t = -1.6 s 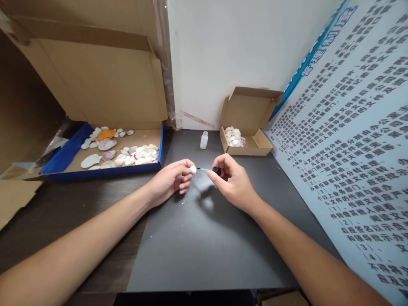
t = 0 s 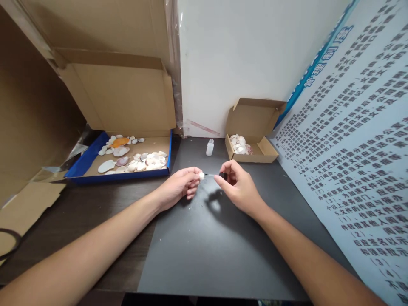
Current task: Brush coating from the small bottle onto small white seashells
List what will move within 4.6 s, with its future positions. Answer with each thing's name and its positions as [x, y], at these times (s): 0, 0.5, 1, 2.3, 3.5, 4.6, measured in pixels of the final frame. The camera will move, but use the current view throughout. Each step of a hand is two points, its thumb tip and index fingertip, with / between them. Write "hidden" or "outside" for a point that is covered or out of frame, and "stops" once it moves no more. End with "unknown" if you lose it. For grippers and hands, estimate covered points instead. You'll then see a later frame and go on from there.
right hand: [215, 177]/[223, 175] [215, 178]/[221, 176] [213, 179]/[219, 177] [215, 182]/[219, 185] [224, 175]/[227, 181] [219, 181]/[224, 181]

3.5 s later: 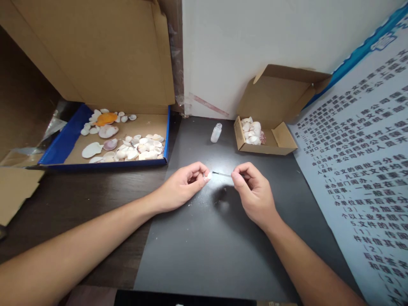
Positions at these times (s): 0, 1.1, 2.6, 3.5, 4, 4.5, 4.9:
black bottle cap with applicator brush: [229, 176] [223, 181] [225, 180] [223, 178] [224, 177] [225, 182] [223, 178]
right hand: [232, 174]/[235, 181] [225, 182]/[232, 181] [226, 183]/[226, 188] [230, 186]/[222, 182] [230, 182]/[223, 181] [232, 183]/[223, 184] [228, 183]/[221, 184]

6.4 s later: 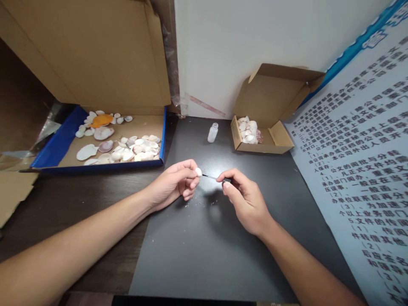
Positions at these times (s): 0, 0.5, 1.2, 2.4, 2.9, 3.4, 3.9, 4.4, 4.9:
left hand: [201, 175]/[196, 176] [203, 174]/[200, 177] [204, 175]/[201, 177] [207, 177]/[200, 180] [208, 179]/[200, 180] [205, 179]/[201, 180] [203, 173]/[200, 174] stops

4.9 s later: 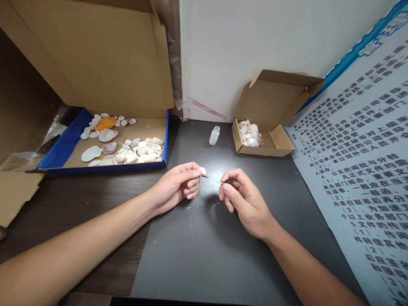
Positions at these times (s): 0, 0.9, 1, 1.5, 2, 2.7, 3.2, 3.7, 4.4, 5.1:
small white seashell: [203, 172] [203, 172] [203, 172] [207, 177] [207, 180] stops
black bottle cap with applicator brush: [220, 183] [225, 180] [225, 179] [228, 180] [228, 177] [225, 182] [227, 177] [230, 173] [228, 182] [225, 179]
left hand: [204, 172]/[199, 176] [206, 176]/[203, 175] [207, 176]/[203, 175] [213, 179]/[205, 181] [214, 182]/[205, 183] [213, 184]/[204, 183] [212, 181]/[202, 182] [211, 183]/[204, 183] stops
right hand: [222, 184]/[223, 186] [228, 180]/[226, 184] [230, 180]/[227, 183] [232, 180]/[230, 183] [231, 176]/[229, 181] [234, 175]/[227, 183] [231, 176]/[226, 180] [231, 174]/[231, 176] [229, 180]/[225, 184] [226, 181]/[224, 183]

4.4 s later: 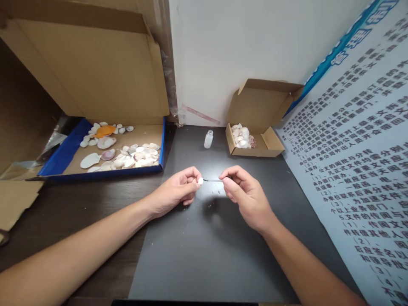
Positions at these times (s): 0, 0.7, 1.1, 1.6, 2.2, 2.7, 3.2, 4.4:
right hand: [221, 179]/[219, 183] [219, 180]/[217, 183] [220, 180]/[219, 182] [220, 182]/[219, 186] [221, 179]/[218, 185] [220, 180]/[221, 177] [219, 182]/[227, 181] [218, 182]/[225, 182]

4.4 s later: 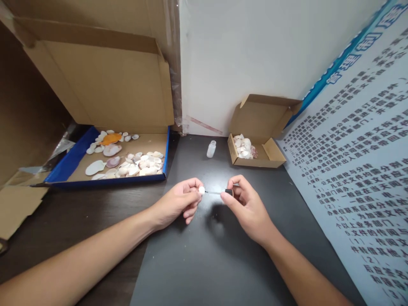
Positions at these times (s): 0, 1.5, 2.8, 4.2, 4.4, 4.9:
left hand: [208, 194]/[201, 194] [199, 202]/[198, 193] [208, 194]/[202, 191] stops

